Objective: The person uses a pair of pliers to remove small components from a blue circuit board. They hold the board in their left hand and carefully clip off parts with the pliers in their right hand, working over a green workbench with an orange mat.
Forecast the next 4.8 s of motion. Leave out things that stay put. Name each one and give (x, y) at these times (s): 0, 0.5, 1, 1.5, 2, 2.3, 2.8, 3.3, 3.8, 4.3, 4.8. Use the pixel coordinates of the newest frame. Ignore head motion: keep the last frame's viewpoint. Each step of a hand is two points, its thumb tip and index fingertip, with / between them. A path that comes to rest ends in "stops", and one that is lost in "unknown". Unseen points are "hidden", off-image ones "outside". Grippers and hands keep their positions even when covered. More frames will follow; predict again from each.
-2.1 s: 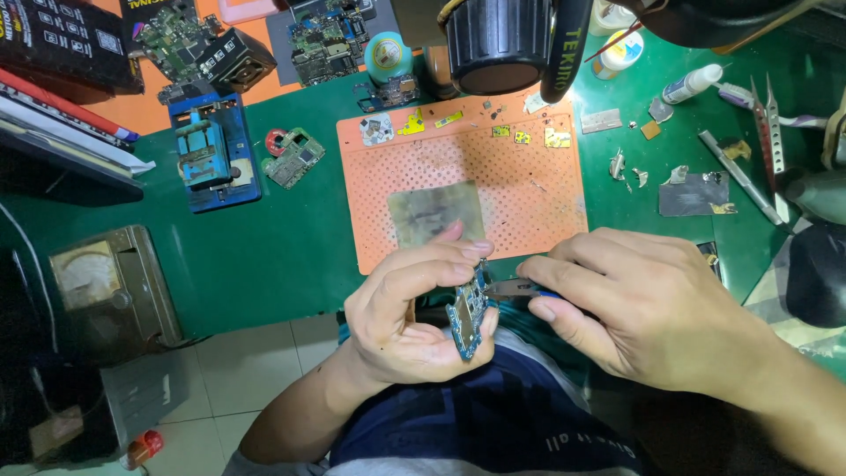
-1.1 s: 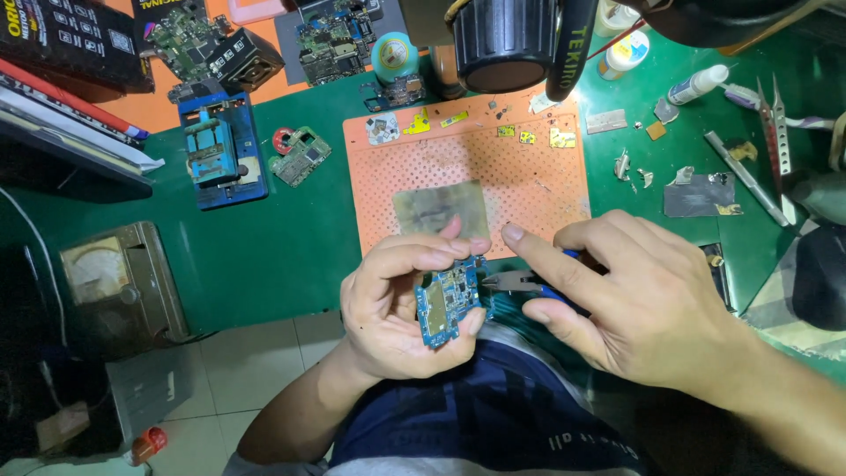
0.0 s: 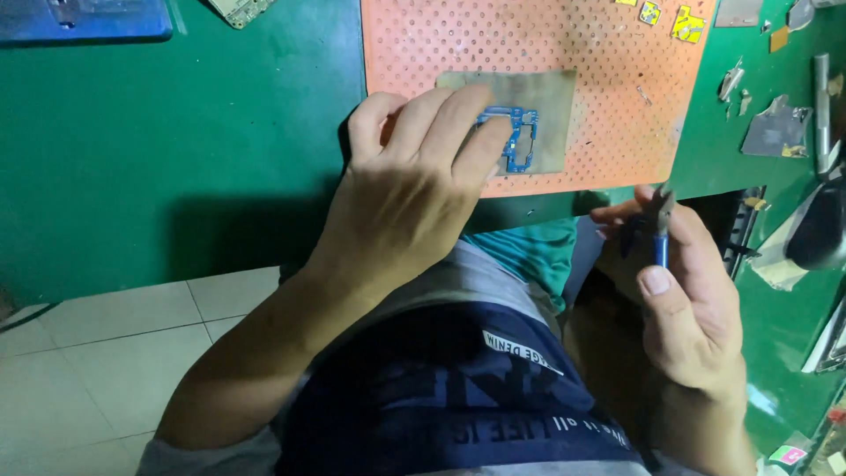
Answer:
blue circuit board: (500, 135) (519, 129) (514, 124) (516, 122) (520, 121) (518, 122) (517, 121) (522, 120) stops
blue-handled cutting pliers: (662, 218) (591, 160) (560, 152) (559, 152) (561, 150) (563, 149) (559, 151) (558, 151) (563, 147) stops
left hand: (481, 135)/(486, 131) (519, 144)/(508, 132) (503, 132)/(496, 137) (528, 139)/(501, 135) (523, 135)/(501, 131) (509, 129)/(500, 134) (521, 136)/(505, 127) (507, 126)/(508, 123) (516, 130)/(510, 120) (515, 130)/(511, 120) (532, 137)/(511, 120)
right hand: (654, 273)/(643, 198) (595, 189)/(605, 137) (570, 171)/(574, 127) (572, 169)/(571, 127) (571, 168)/(577, 120) (573, 167)/(578, 120) (567, 167)/(569, 125) (570, 168)/(568, 128) (576, 165)/(573, 127) stops

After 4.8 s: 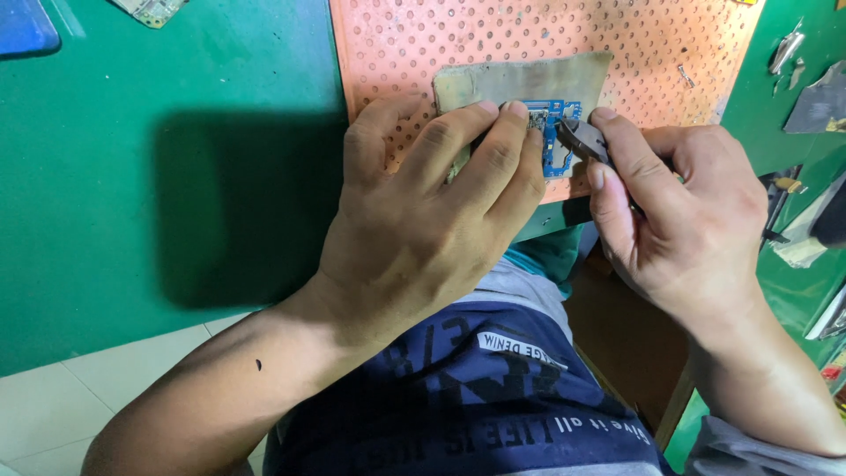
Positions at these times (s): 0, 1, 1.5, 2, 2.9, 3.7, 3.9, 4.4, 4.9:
blue-handled cutting pliers: (590, 141) (593, 147) (600, 139) (600, 140) (594, 125) (709, 144) (721, 139) (693, 158) (614, 124)
left hand: (556, 152)/(530, 134) (532, 144)/(534, 139) (547, 155)/(528, 139) (524, 147)/(523, 139) (529, 153)/(524, 141) (513, 147)/(527, 141) (522, 152)/(535, 146) (557, 161)/(534, 161) (540, 162)/(539, 156)
right hand: (603, 169)/(603, 120) (604, 173)/(605, 129) (612, 165)/(615, 121) (616, 163)/(614, 121) (613, 152)/(613, 110) (716, 167)/(730, 122) (720, 155)/(748, 107) (656, 183)/(717, 107) (624, 150)/(632, 105)

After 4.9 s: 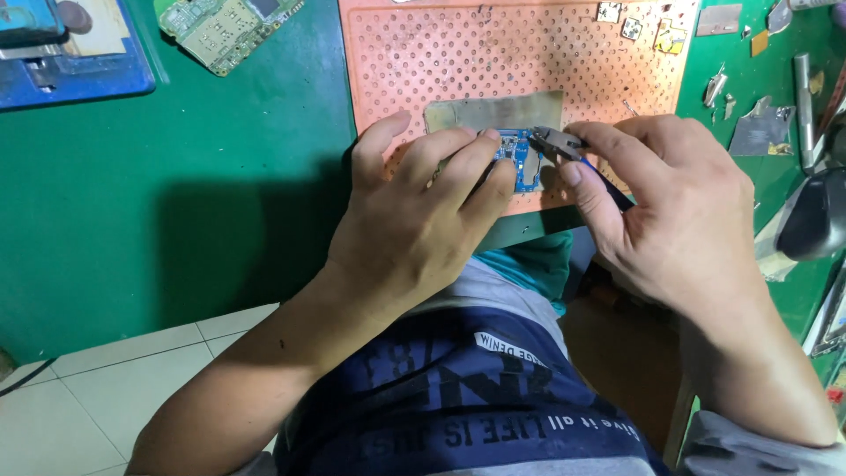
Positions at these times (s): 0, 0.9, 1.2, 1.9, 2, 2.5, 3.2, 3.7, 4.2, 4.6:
blue circuit board: (513, 156) (508, 157) (509, 157) (509, 158) (512, 155) (516, 154) (536, 151) (517, 149) (504, 154) (513, 162)
blue-handled cutting pliers: (566, 147) (557, 147) (554, 161) (559, 147) (553, 166) (765, 135) (666, 174) (565, 162) (552, 149) (678, 195)
left hand: (504, 172)/(504, 167) (485, 168)/(497, 167) (497, 166)/(495, 166) (497, 163)/(499, 167) (497, 165)/(497, 168) (501, 168)/(502, 167) (533, 184)/(538, 153) (509, 168)/(509, 152) (488, 148)/(492, 162) (487, 177)/(512, 142)
right hand: (574, 166)/(579, 133) (568, 166)/(574, 136) (567, 179)/(566, 149) (571, 172)/(570, 148) (568, 178)/(569, 151) (769, 152)/(748, 157) (675, 196)/(693, 146) (578, 193)/(584, 144) (565, 170)/(574, 119) (690, 255)/(652, 184)

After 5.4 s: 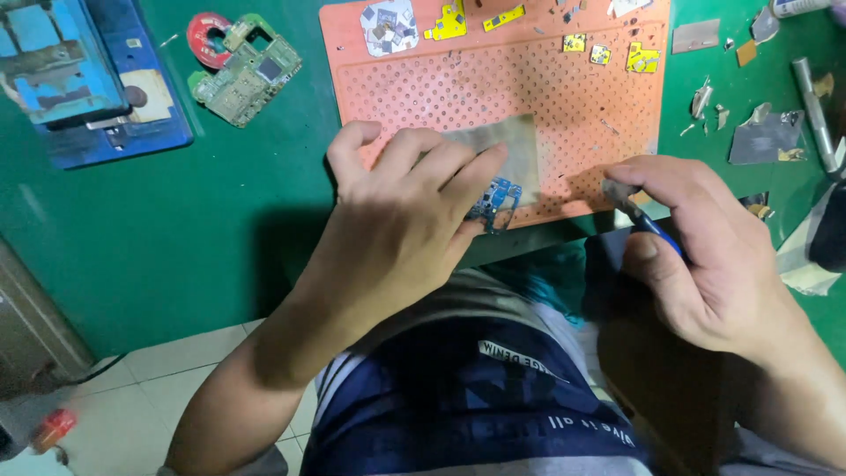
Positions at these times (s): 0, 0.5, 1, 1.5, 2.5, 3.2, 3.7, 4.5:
blue circuit board: (492, 202) (580, 241) (684, 270) (700, 313) (694, 326) (701, 328) (675, 318) (689, 325)
blue-handled cutting pliers: (629, 208) (688, 208) (802, 177) (804, 198) (718, 335) (712, 340) (703, 335) (691, 334)
left hand: (468, 214)/(496, 155) (587, 287)/(561, 216) (663, 318)/(646, 233) (663, 330)/(667, 258) (675, 364)/(701, 334) (679, 371)/(703, 369) (652, 357)/(684, 377) (672, 364)/(696, 383)
right hand: (646, 241)/(623, 177) (647, 261)/(646, 205) (755, 243)/(744, 198) (762, 267)/(756, 213) (732, 368)/(759, 291) (719, 364)/(760, 305) (712, 360)/(753, 298) (707, 351)/(743, 300)

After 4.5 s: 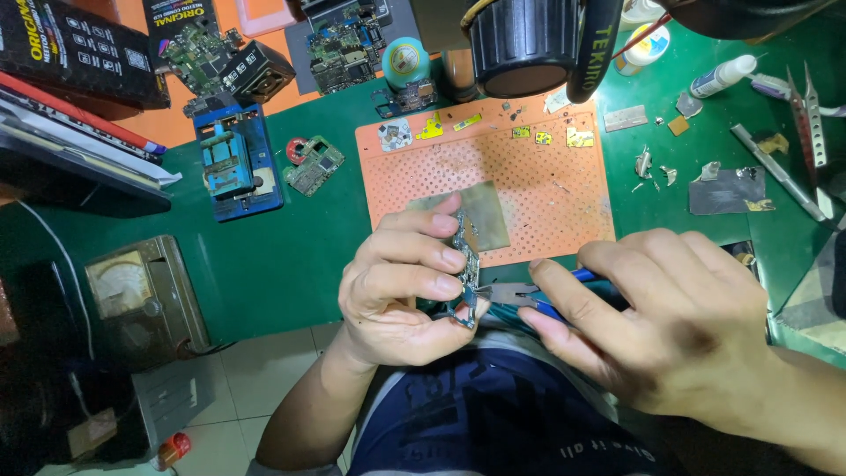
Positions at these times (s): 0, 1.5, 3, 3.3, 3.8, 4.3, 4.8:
blue circuit board: (467, 268) (483, 283) (428, 295) (423, 266) (432, 265) (433, 270) (423, 296)
blue-handled cutting pliers: (513, 295) (527, 310) (501, 276) (480, 270) (476, 264) (477, 270) (488, 283)
left hand: (482, 304)/(446, 287) (488, 326)/(471, 236) (432, 324)/(444, 259) (422, 290)/(441, 238) (435, 295)/(418, 239) (429, 300)/(438, 241) (433, 318)/(421, 262)
right hand: (526, 308)/(544, 273) (542, 323)/(554, 279) (482, 294)/(486, 266) (477, 289)/(482, 246) (483, 281)/(475, 242) (482, 286)/(482, 249) (495, 298)/(494, 257)

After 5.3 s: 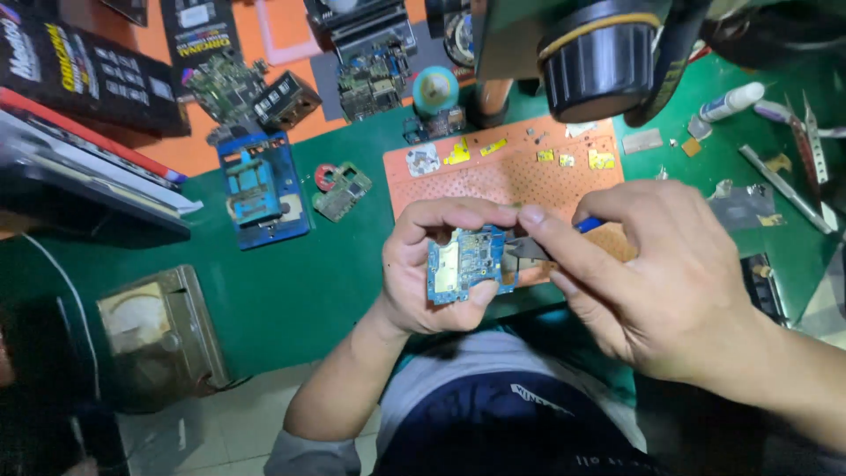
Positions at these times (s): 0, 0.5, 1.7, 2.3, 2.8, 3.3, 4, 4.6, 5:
blue circuit board: (469, 263) (485, 243) (491, 248) (488, 246) (485, 241) (484, 244) (487, 234) (497, 236) (498, 234)
blue-handled cutting pliers: (534, 247) (541, 213) (539, 221) (540, 221) (541, 219) (541, 221) (542, 237) (544, 249) (543, 251)
left hand: (492, 287)/(473, 224) (508, 263)/(484, 208) (515, 279)/(489, 212) (509, 280)/(488, 211) (508, 262)/(486, 207) (509, 264)/(487, 207) (487, 255)/(505, 207) (499, 260)/(518, 218) (498, 257)/(521, 223)
right hand: (556, 269)/(534, 216) (559, 233)/(537, 185) (554, 242)/(536, 192) (561, 243)/(539, 195) (565, 239)/(541, 192) (559, 240)/(538, 193) (577, 245)/(527, 227) (582, 263)/(530, 237) (588, 264)/(533, 239)

